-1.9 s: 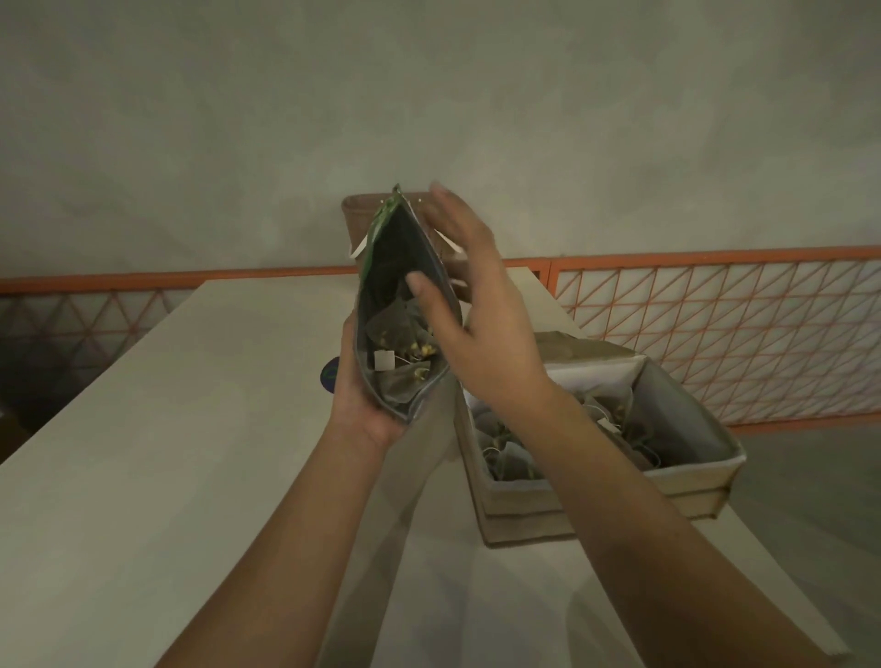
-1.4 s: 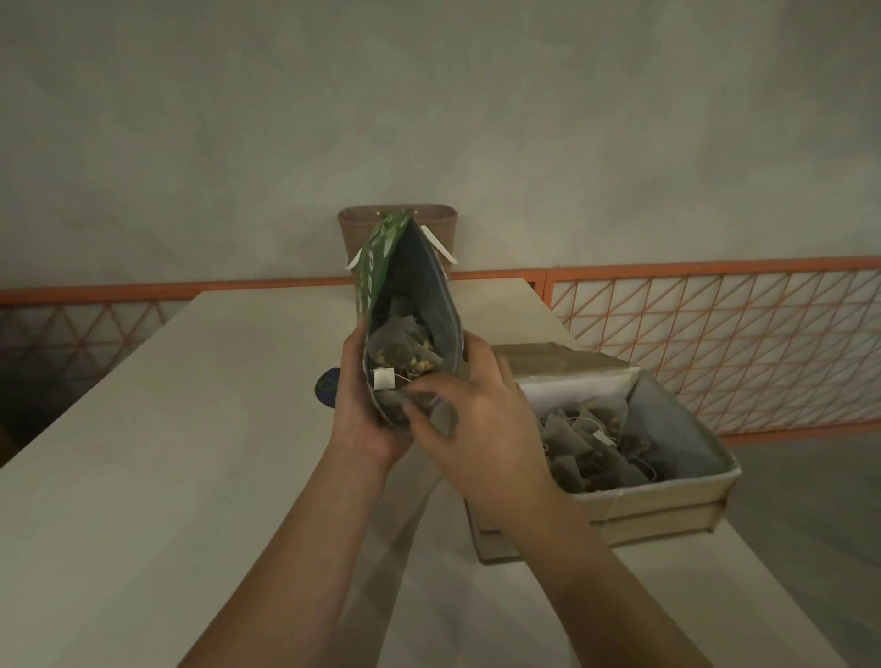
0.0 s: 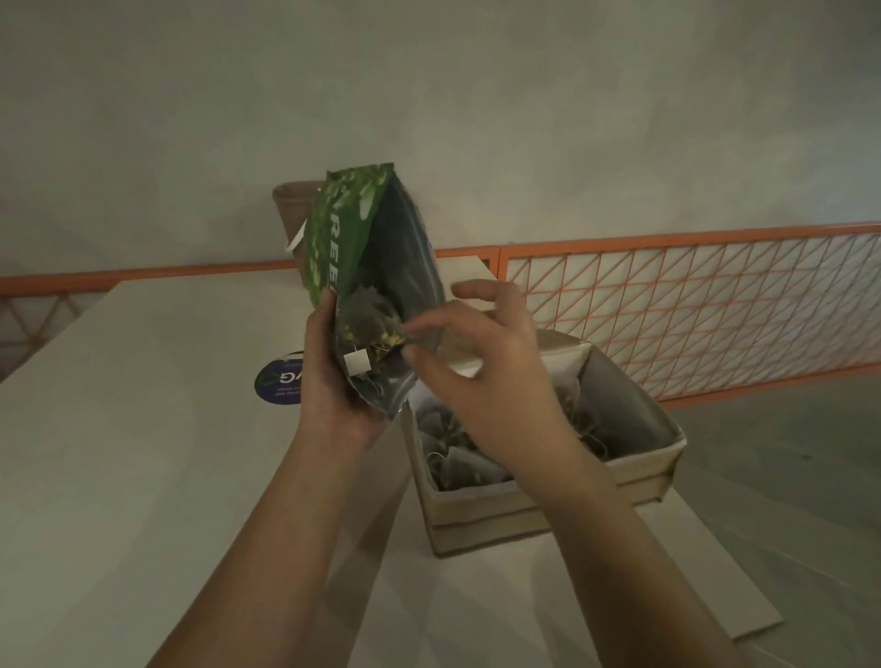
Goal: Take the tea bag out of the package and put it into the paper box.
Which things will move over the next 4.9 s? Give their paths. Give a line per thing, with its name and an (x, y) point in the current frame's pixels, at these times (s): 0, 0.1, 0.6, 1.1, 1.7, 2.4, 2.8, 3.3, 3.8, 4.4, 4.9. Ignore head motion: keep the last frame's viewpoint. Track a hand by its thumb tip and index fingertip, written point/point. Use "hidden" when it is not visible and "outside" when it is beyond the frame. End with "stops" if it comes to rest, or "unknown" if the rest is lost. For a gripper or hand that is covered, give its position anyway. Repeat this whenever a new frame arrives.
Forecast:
green tea pouch: (372, 282) (372, 282) (364, 273) (361, 271) (365, 259) (360, 257) (378, 268) (377, 268) (373, 259) (353, 263) (354, 266)
pyramid tea bag: (369, 321) (368, 322) (367, 332) (498, 287) hidden hidden hidden hidden hidden hidden hidden
pyramid tea bag: hidden hidden hidden (367, 351) (370, 345) (477, 377) (570, 420) hidden hidden hidden hidden
pyramid tea bag: hidden hidden hidden (365, 309) (370, 301) (369, 305) (385, 314) (385, 314) (386, 322) (498, 276) (463, 443)
left hand: (340, 289)/(396, 285) (336, 295)/(393, 289) (331, 291)/(386, 285) (338, 280)/(384, 273) (341, 272)/(384, 265) (335, 270)/(382, 262) (351, 282)/(394, 274) (348, 279)/(393, 272) (343, 293)/(391, 286) (327, 283)/(371, 274) (323, 285)/(368, 275)
right hand: (409, 353)/(409, 326) (369, 359)/(380, 317) (377, 336)/(388, 326) (510, 291)/(514, 295) (501, 400)/(490, 381) (542, 302)/(522, 300) (580, 350)/(562, 354) (523, 407)/(540, 434) (382, 324)/(402, 297) (511, 265)/(514, 276) (445, 433)/(456, 460)

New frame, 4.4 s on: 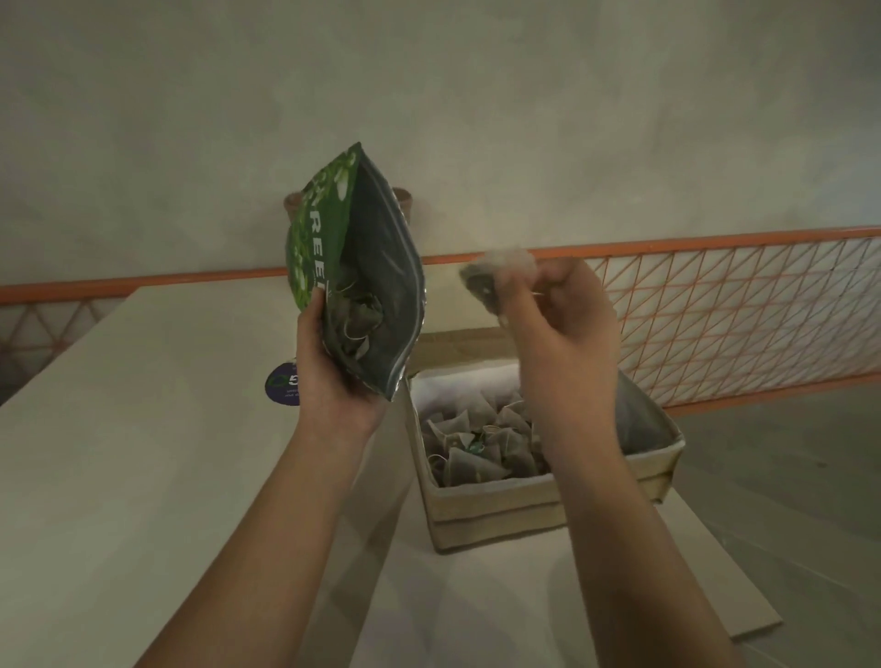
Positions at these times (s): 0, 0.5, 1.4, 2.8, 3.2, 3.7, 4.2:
green tea pouch: (358, 269) (359, 271) (365, 260) (359, 277) (351, 278) (334, 307) (322, 282)
pyramid tea bag: (493, 280) (463, 442) hidden hidden hidden hidden hidden
left hand: (332, 288)/(375, 278) (329, 289)/(373, 280) (322, 297)/(371, 283) (326, 289)/(375, 281) (318, 289)/(369, 279) (302, 300)/(355, 292) (299, 289)/(344, 288)
right hand: (505, 269)/(508, 280) (445, 432)/(456, 458) (349, 337)/(341, 328) (442, 434)/(428, 422) (447, 368)/(437, 372) (335, 203)/(326, 173) (353, 201)/(351, 169)

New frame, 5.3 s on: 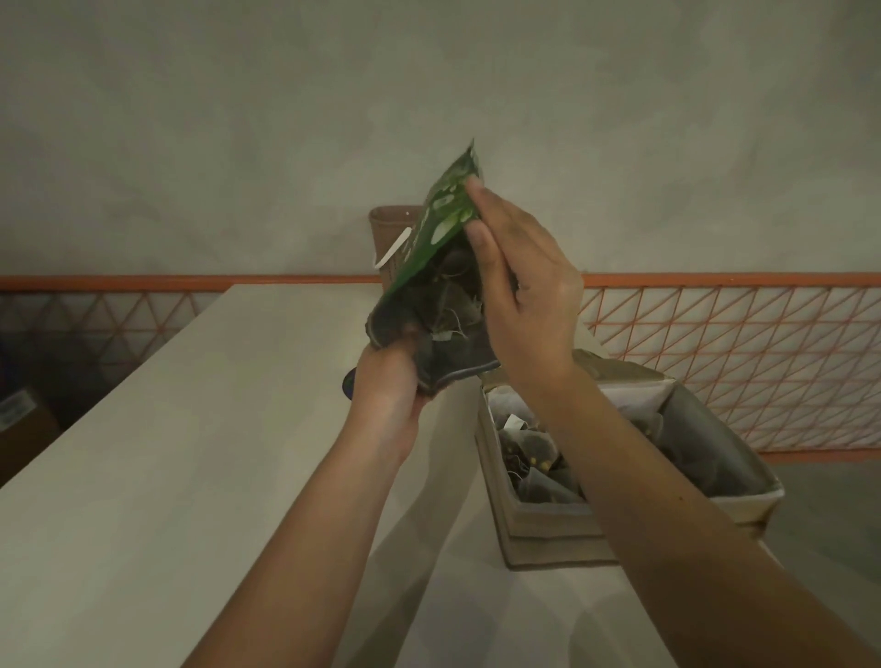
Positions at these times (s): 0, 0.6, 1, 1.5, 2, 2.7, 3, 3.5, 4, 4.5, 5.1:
green tea pouch: (438, 282) (441, 307) (451, 320) (448, 338) (456, 336) (478, 327) (479, 327) (474, 330) (467, 323) (476, 330) (477, 330)
pyramid tea bag: hidden (446, 337) (452, 362) (460, 393) (464, 395) (634, 341) hidden hidden hidden hidden hidden
pyramid tea bag: hidden hidden hidden hidden hidden (472, 364) (473, 366) (467, 371) (470, 376) (633, 311) (566, 443)
left hand: (415, 332)/(431, 325) (454, 369)/(455, 346) (429, 339)/(455, 339) (442, 351)/(467, 356) (432, 362)/(465, 363) (460, 341)/(472, 346) (466, 345)/(473, 348) (455, 351)/(478, 347) (447, 364)/(476, 356) (487, 406)/(476, 354) (492, 413)/(473, 354)
right hand: (484, 226)/(487, 186) (480, 254)/(478, 218) (496, 249)/(493, 214) (486, 273)/(482, 234) (442, 410)/(462, 375) (634, 344)/(654, 342) (586, 428)/(589, 407) (532, 376)/(531, 355) (466, 373)/(477, 366) (637, 326)/(644, 338) (577, 429)/(567, 437)

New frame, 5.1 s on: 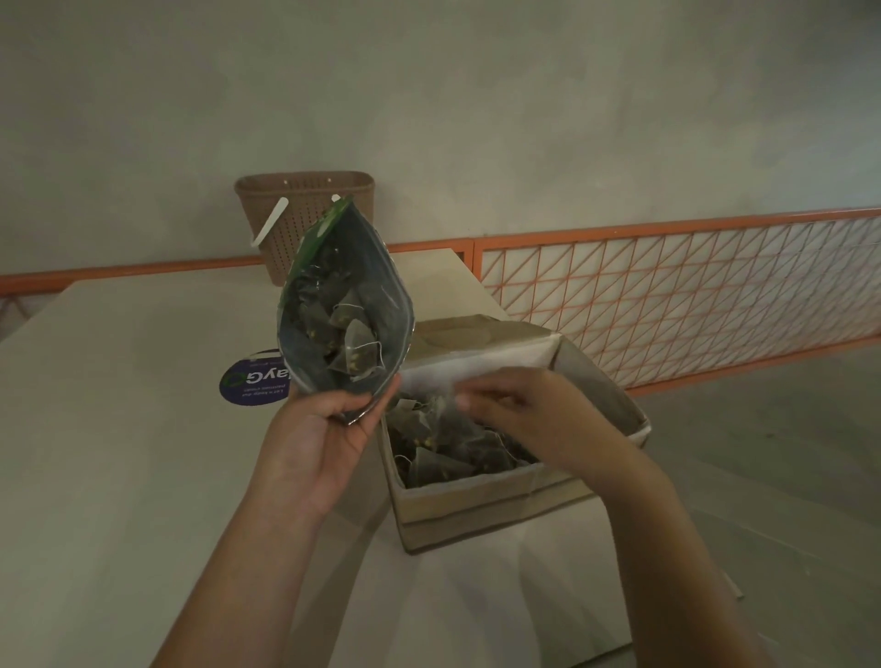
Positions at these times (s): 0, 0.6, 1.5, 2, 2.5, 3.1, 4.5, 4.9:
green tea pouch: (346, 309) (348, 303) (353, 309) (344, 316) (314, 319) (301, 285) (308, 304) (313, 303)
pyramid tea bag: (359, 347) (361, 349) (482, 394) hidden hidden hidden hidden hidden
left hand: (372, 397)/(347, 335) (368, 406)/(354, 342) (370, 397)/(342, 329) (350, 407)/(336, 341) (252, 353)/(263, 325) (280, 324)/(327, 327) (280, 339)/(334, 328) (268, 347)/(328, 328)
right hand: (460, 401)/(453, 410) (364, 353)/(389, 336) (515, 375)/(513, 382) (362, 256)/(354, 189) (356, 231)/(352, 227) (313, 227)/(299, 212) (354, 263)/(349, 249) (325, 335)/(361, 288)

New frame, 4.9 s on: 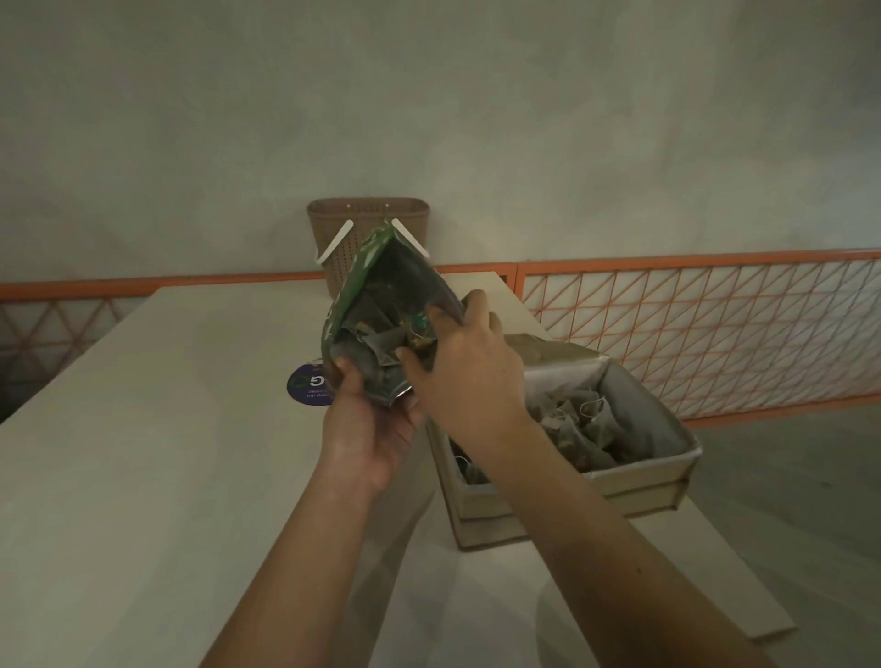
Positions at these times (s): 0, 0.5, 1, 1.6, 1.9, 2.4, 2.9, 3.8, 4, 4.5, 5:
green tea pouch: (388, 314) (406, 317) (402, 320) (413, 320) (408, 320) (412, 312) (415, 320) (417, 310) (421, 314) stops
pyramid tea bag: (387, 346) (414, 351) (429, 341) hidden hidden hidden hidden hidden hidden hidden hidden
pyramid tea bag: hidden hidden hidden (386, 349) (388, 349) (386, 349) (534, 328) hidden hidden hidden hidden
pyramid tea bag: hidden hidden hidden hidden hidden hidden hidden hidden hidden (465, 320) (533, 347)
left hand: (348, 350)/(400, 337) (370, 358)/(408, 350) (368, 356)/(409, 348) (372, 350)/(403, 340) (371, 353)/(412, 342) (370, 358)/(410, 347) (371, 350)/(411, 344) (375, 349)/(417, 348) (374, 350)/(417, 348) (379, 345)/(415, 341) (380, 344)/(413, 344)
right hand: (402, 342)/(432, 303) (406, 347)/(450, 346) (440, 341)/(450, 340) (507, 375)/(517, 350) (443, 349)/(438, 328) (397, 349)/(402, 342) (511, 325)/(530, 306) (419, 347)/(411, 326) (413, 358)/(420, 345) (469, 303)/(457, 302) (543, 329)/(528, 325)

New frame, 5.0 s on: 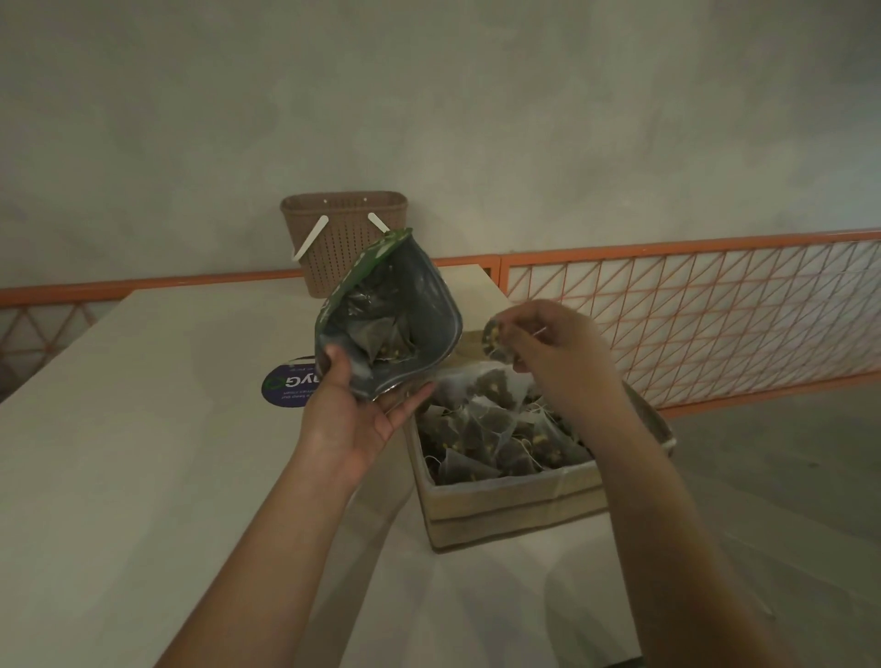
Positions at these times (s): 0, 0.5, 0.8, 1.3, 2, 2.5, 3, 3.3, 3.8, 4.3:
pyramid tea bag: (501, 342) (494, 421) hidden hidden hidden hidden hidden hidden hidden hidden
pyramid tea bag: (374, 337) (373, 336) (377, 338) (370, 344) (516, 366) hidden hidden hidden hidden hidden
pyramid tea bag: hidden hidden hidden hidden (403, 321) (419, 343) (426, 340) (526, 333) (485, 405) hidden
right hand: (511, 323)/(495, 319) (484, 429)/(483, 424) (420, 332)/(406, 321) (368, 351)/(370, 335) (492, 361)/(502, 367) (495, 383)/(503, 339) (466, 330)/(458, 336) (538, 280)/(529, 287) (488, 366)/(477, 372) (413, 340)/(417, 327)

